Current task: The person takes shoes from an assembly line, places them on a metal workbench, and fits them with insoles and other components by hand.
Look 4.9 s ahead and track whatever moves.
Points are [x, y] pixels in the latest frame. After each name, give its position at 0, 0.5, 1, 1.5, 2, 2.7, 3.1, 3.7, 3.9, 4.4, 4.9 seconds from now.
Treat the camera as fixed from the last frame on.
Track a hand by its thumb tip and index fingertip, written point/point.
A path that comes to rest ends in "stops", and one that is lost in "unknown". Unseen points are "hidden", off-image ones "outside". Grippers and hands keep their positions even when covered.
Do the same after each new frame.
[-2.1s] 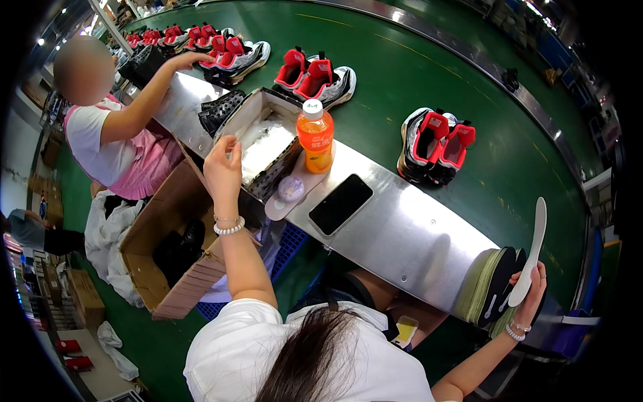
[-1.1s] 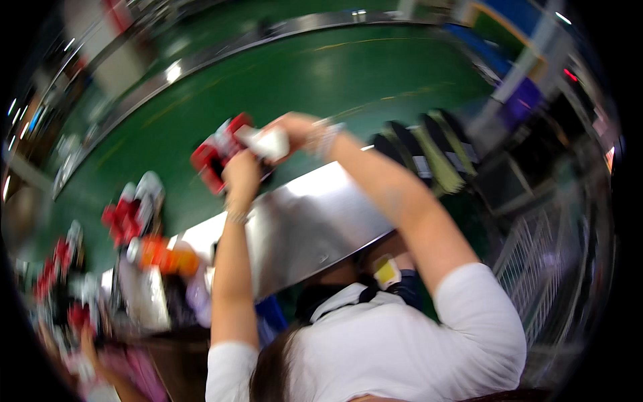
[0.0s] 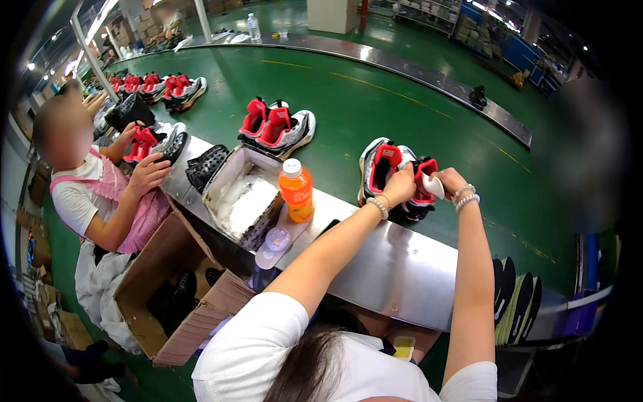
pale-backed insole: [432, 185] [430, 188] [421, 188] [413, 187] hidden hidden hidden hidden hidden hidden hidden
red-lined black and white sneaker: [419, 188] [417, 185] [413, 182] [408, 181] [403, 183] [398, 177] [395, 177] [400, 177] [397, 177] [378, 175] [374, 174]
left hand: [411, 182]/[408, 170] [413, 177]/[406, 172] [408, 173]/[404, 173] [401, 174]/[398, 174] [400, 170]/[395, 173] [394, 169]/[389, 172] [391, 168]/[386, 169] [402, 166]/[402, 157] [399, 188]/[401, 187] [384, 193]/[380, 192] [386, 160]/[382, 168]
right hand: [429, 175]/[432, 185] [427, 180]/[428, 186] [414, 181]/[419, 183] [409, 176]/[415, 177] [403, 176]/[409, 176] [397, 173]/[400, 175] [391, 178]/[394, 179] [411, 224]/[415, 213] [434, 265]/[428, 265] [432, 282]/[424, 284] [429, 281]/[422, 281]

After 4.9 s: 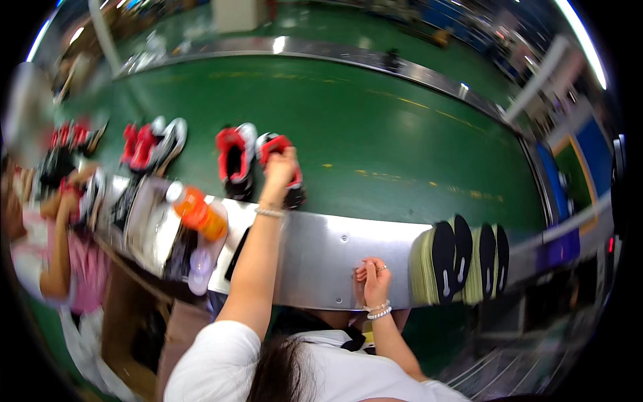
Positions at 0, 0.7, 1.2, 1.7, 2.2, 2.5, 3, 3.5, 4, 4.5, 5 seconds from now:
red-lined black and white sneaker: [280, 168] [261, 157] [282, 176] stops
left hand: [289, 149]/[289, 159] [256, 126]/[256, 120] [90, 288]/[103, 301] [158, 211]/[149, 201] [361, 248]/[371, 223] [376, 211]/[375, 202] [384, 216]/[374, 212] [384, 216]/[374, 213] [384, 217]/[374, 214] [384, 218]/[374, 215] [376, 211]/[378, 196]
right hand: [369, 261]/[362, 263] [354, 256]/[348, 255] [356, 261]/[350, 261] [358, 265]/[354, 263] [347, 268]/[344, 264] [348, 266]/[345, 264] [350, 266]/[347, 265] stops

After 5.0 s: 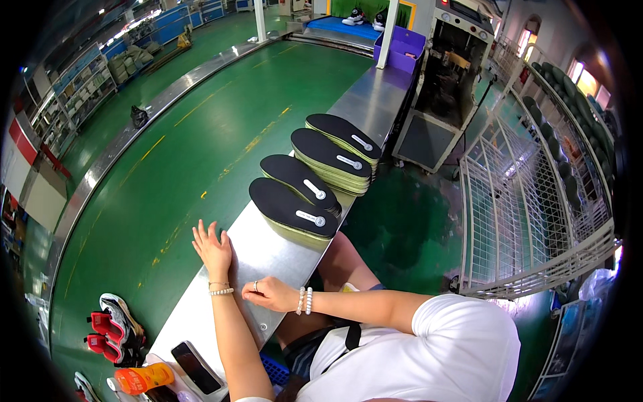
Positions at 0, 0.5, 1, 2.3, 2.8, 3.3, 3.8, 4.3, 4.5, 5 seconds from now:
left hand: [222, 235]/[212, 224] [223, 234]/[218, 229] [224, 232]/[220, 228] [224, 233]/[224, 243] [224, 232]/[224, 243] [228, 231]/[227, 241] [224, 227]/[208, 215] [227, 231]/[214, 223] [208, 226]/[208, 222] [188, 235]/[199, 226]
right hand: [247, 297]/[249, 296] [248, 299]/[249, 297] [247, 294]/[249, 296] [248, 299]/[249, 299] [248, 298]/[249, 298] [253, 295]/[252, 297] [211, 234]/[204, 189] [245, 265]/[241, 239] [228, 249]/[234, 238] [197, 240]/[206, 251]

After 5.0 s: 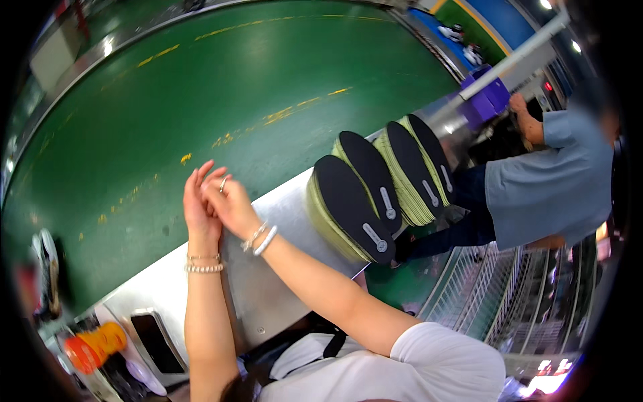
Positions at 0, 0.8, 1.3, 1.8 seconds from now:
left hand: [195, 173]/[213, 164] [229, 164]/[235, 157] [282, 215]/[267, 215] [246, 214]/[233, 227]
right hand: [207, 186]/[212, 204] [275, 142]/[246, 145] [271, 145]/[241, 154] [225, 169]/[222, 179]

